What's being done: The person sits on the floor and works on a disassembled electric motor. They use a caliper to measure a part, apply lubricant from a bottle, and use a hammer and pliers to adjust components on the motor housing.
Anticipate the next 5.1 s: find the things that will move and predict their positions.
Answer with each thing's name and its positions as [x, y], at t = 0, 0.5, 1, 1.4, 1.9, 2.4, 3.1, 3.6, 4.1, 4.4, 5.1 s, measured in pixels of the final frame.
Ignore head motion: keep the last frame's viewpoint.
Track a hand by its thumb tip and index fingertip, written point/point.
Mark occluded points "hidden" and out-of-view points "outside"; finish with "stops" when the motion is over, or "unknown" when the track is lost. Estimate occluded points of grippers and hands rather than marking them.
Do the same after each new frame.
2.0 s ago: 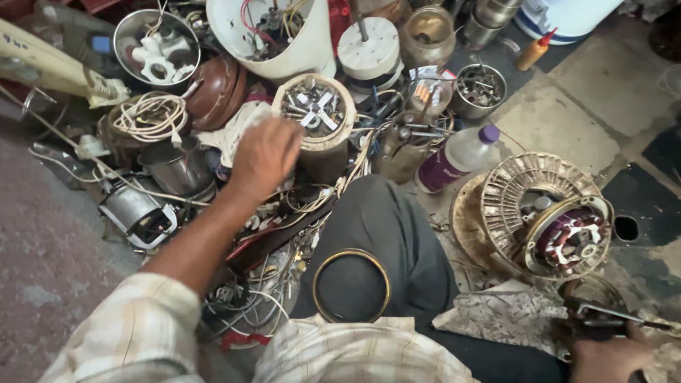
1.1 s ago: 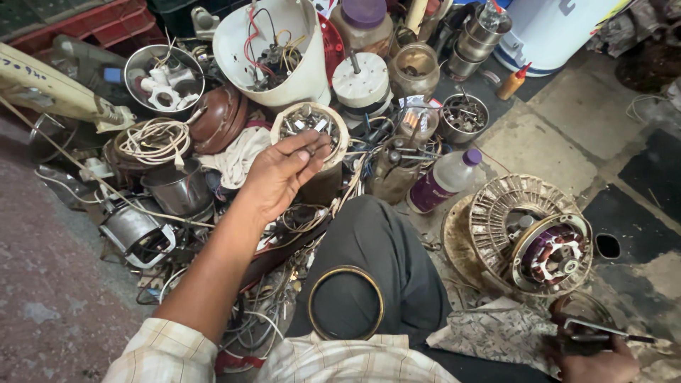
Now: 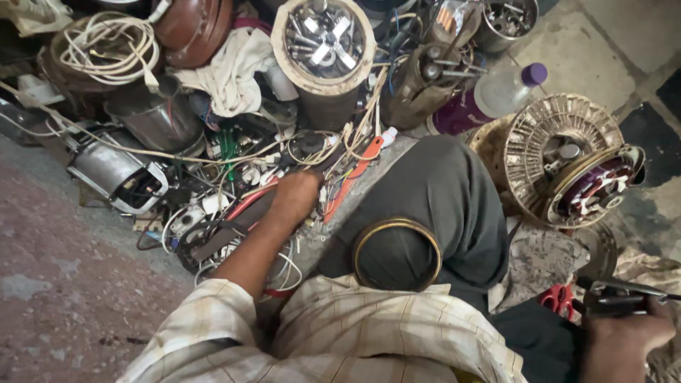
metal bearing puller: [619, 298] [618, 301] [612, 302] [605, 293] [599, 288] [592, 299] [596, 298] [602, 301] [608, 306] stops
motor stator with copper windings and housing ring: [598, 187] [598, 187] [598, 187] [598, 187] [598, 187] [598, 187] [586, 180] [580, 182] [578, 181] [577, 180] [574, 174]
left hand: [316, 189]/[319, 185] [307, 183]/[308, 172] [302, 187]/[300, 165] [310, 220]/[316, 206] [310, 231]/[311, 228] [325, 163]/[329, 154] [641, 215]/[658, 212] [628, 219]/[641, 210] [619, 221]/[634, 210] [620, 223]/[633, 210] [624, 215]/[627, 209]
right hand: [661, 298]/[646, 280] [655, 297]/[641, 284] [646, 300]/[630, 286] [643, 293]/[627, 274] [634, 288]/[619, 269] [636, 306]/[626, 299] [630, 310]/[627, 296] [639, 316]/[635, 301] [645, 320]/[641, 301] stops

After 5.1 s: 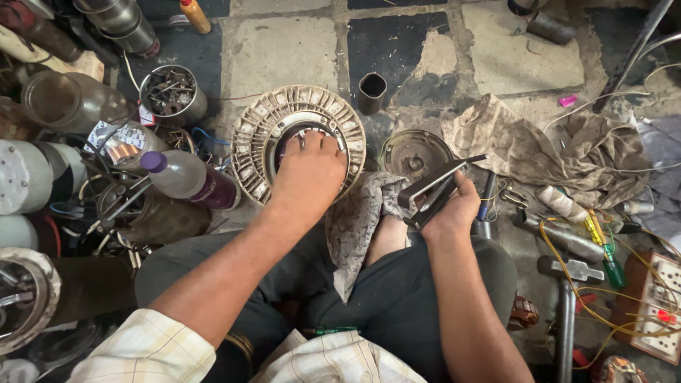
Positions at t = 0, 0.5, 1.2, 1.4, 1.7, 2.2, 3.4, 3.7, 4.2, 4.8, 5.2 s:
metal bearing puller: [434, 189] [423, 188] [408, 161] [384, 159] [373, 160] [370, 156] [366, 156] [362, 157] [366, 160] [369, 158] [372, 157]
left hand: [330, 167]/[330, 157] [331, 174]/[330, 157] [336, 197]/[308, 137] [338, 194]/[305, 130] [335, 186]/[316, 128] [330, 183]/[324, 134] [334, 177]/[321, 135] [334, 180]/[322, 135] [335, 180]/[324, 136] [332, 180]/[326, 135] [334, 184]/[328, 132]
right hand: [461, 173]/[443, 167] [454, 167]/[450, 164] [427, 161]/[427, 157] [403, 154]/[406, 149] [389, 156]/[396, 149] [378, 152]/[390, 145] [380, 149]/[392, 143] [377, 150]/[389, 145] [377, 152]/[388, 145] stops

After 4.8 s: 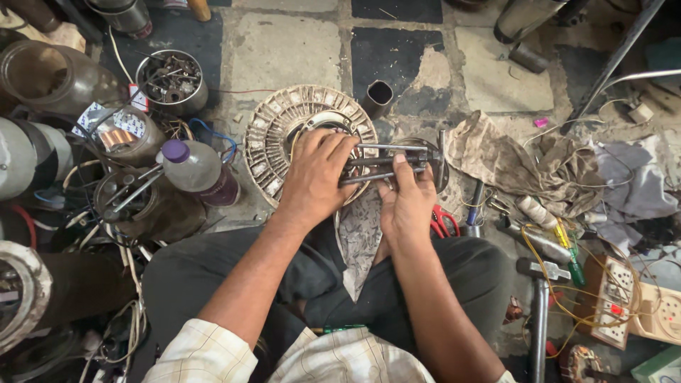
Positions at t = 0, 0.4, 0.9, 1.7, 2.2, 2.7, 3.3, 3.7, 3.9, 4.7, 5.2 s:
left hand: [354, 182]/[355, 138] [355, 187]/[358, 135] [360, 189]/[348, 138] [354, 182]/[350, 156] [353, 176]/[350, 157] [358, 193]/[357, 131] [351, 186]/[370, 139] stops
right hand: [401, 159]/[408, 154] [402, 160]/[409, 156] [403, 161]/[410, 157] [404, 163]/[415, 160] [405, 162]/[414, 159] [393, 159]/[406, 153] [400, 201]/[416, 168] [424, 192]/[431, 160] [429, 173]/[444, 170] [440, 151]/[435, 130] [430, 152]/[433, 131]

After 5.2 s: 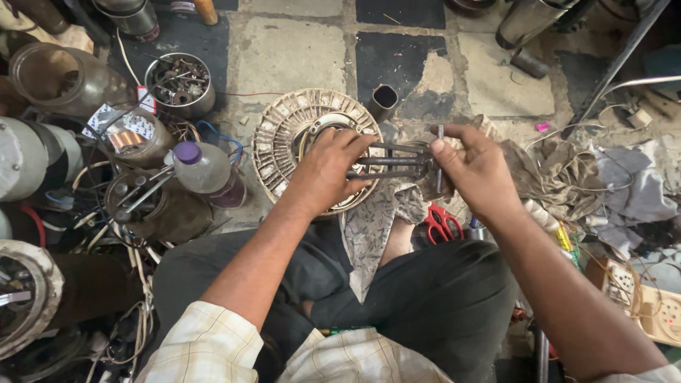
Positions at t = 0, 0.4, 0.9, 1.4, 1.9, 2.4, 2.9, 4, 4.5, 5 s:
metal bearing puller: [395, 161] [395, 161] [395, 162] [396, 163] [396, 159] [392, 165] [396, 163] [415, 161] [413, 195] [376, 249]
motor stator with copper windings and housing ring: [331, 149] [333, 147] [334, 148] [331, 161] [333, 156] [333, 152] [336, 148] [337, 163] [333, 156] [333, 156]
left hand: [362, 187]/[373, 137] [363, 184]/[374, 134] [365, 187]/[375, 137] [363, 190]/[378, 142] [373, 185]/[371, 138] [373, 190]/[371, 146] [376, 187]/[375, 143] [390, 161]/[391, 140] [388, 208]/[383, 191] [346, 241]/[351, 251]
right hand: [435, 148]/[438, 128] [440, 187]/[436, 151] [417, 177]/[443, 160] [423, 176]/[420, 137] [441, 136]/[439, 121] [442, 168]/[417, 155] [430, 189]/[415, 152] [445, 161]/[442, 173] [453, 173]/[427, 189] [412, 217]/[379, 219]

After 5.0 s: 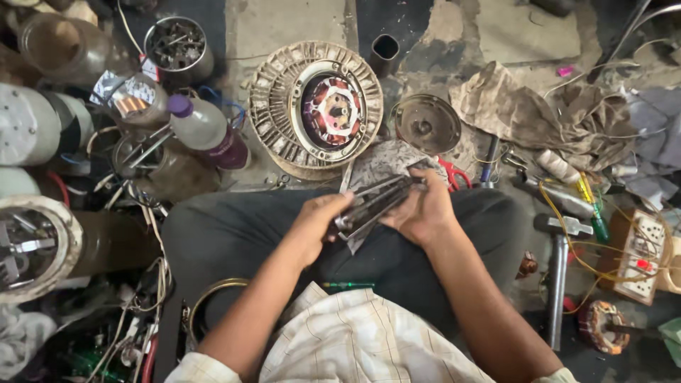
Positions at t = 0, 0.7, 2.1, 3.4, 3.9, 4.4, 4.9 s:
metal bearing puller: [377, 204] [397, 190] [372, 191] [373, 186] hidden hidden hidden
small steel ball bearing: [344, 222] [325, 217] hidden [110, 287] [284, 256] [293, 233] [302, 208]
left hand: [346, 196]/[351, 207] [314, 199]/[341, 201] [138, 302]/[165, 302] [73, 294]/[121, 279] [294, 264]/[275, 244] [326, 263]/[312, 219] [313, 250]/[270, 170]
right hand: [413, 171]/[381, 174] [459, 166]/[420, 155] [404, 168]/[393, 172] [400, 175]/[400, 173] [359, 214]/[354, 192] [340, 217]/[336, 183] [311, 197]/[312, 153]

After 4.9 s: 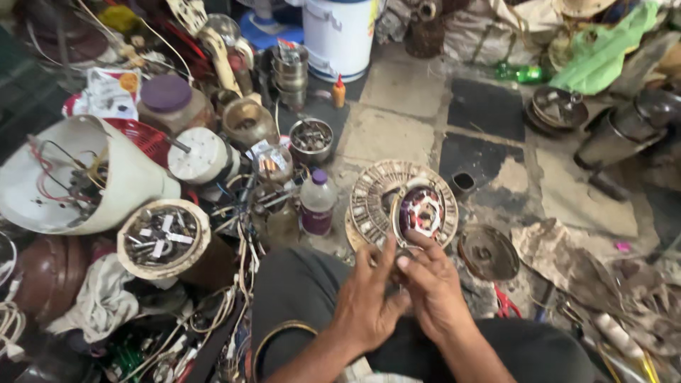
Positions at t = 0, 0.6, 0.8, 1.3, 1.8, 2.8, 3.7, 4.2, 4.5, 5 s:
small steel ball bearing: [398, 268] [428, 242] [426, 247] hidden hidden [399, 288] [393, 274] [395, 276] [386, 281] [376, 284]
left hand: [410, 295]/[389, 233] [222, 319]/[228, 308] [230, 356]/[233, 343] [402, 318]/[408, 277] [412, 331]/[407, 268] [398, 294]/[390, 277] [369, 263]/[398, 268] [376, 280]/[391, 280] [377, 283]/[386, 283] [360, 283]/[372, 283]
right hand: [403, 263]/[406, 235] [434, 240]/[438, 234] [432, 252]/[431, 242] [403, 304]/[406, 285] [409, 300]/[412, 281] [417, 300]/[420, 280] [462, 303]/[463, 293] [451, 305]/[452, 293] [492, 309]/[497, 299] [591, 356]/[609, 345]

